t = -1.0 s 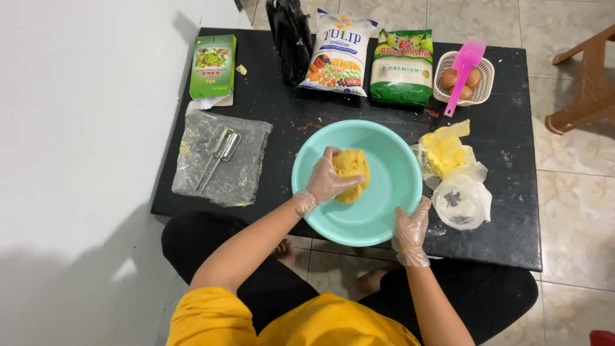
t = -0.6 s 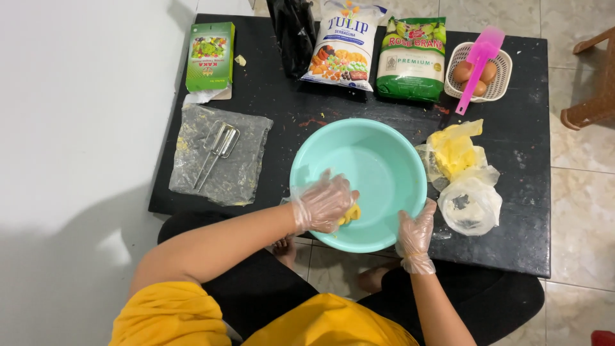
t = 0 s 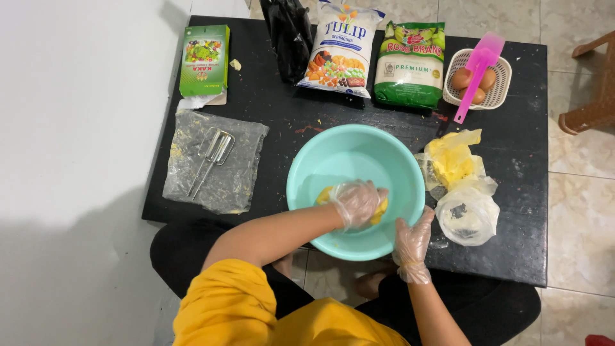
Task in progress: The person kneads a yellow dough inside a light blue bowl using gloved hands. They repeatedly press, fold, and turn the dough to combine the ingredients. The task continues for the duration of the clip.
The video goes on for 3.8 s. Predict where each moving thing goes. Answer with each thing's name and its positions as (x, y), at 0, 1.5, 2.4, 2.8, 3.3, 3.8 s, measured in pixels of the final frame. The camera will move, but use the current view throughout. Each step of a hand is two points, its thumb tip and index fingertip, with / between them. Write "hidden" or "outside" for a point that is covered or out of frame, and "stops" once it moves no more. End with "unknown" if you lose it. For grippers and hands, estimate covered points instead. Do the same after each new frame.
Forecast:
yellow dough lump: (357, 205) (362, 224) (356, 231) (372, 227) (369, 191) (351, 215)
light blue plastic bowl: (356, 192) (357, 196) (361, 204) (363, 195) (366, 195) (364, 199)
left hand: (374, 203)/(373, 200) (360, 229)/(368, 218) (355, 240)/(378, 211) (369, 236)/(388, 215) (390, 193)/(372, 152) (347, 203)/(345, 196)
right hand: (396, 219)/(415, 205) (398, 222)/(416, 210) (395, 224)/(416, 213) (395, 222)/(414, 209) (401, 222)/(419, 210) (413, 218)/(455, 211)

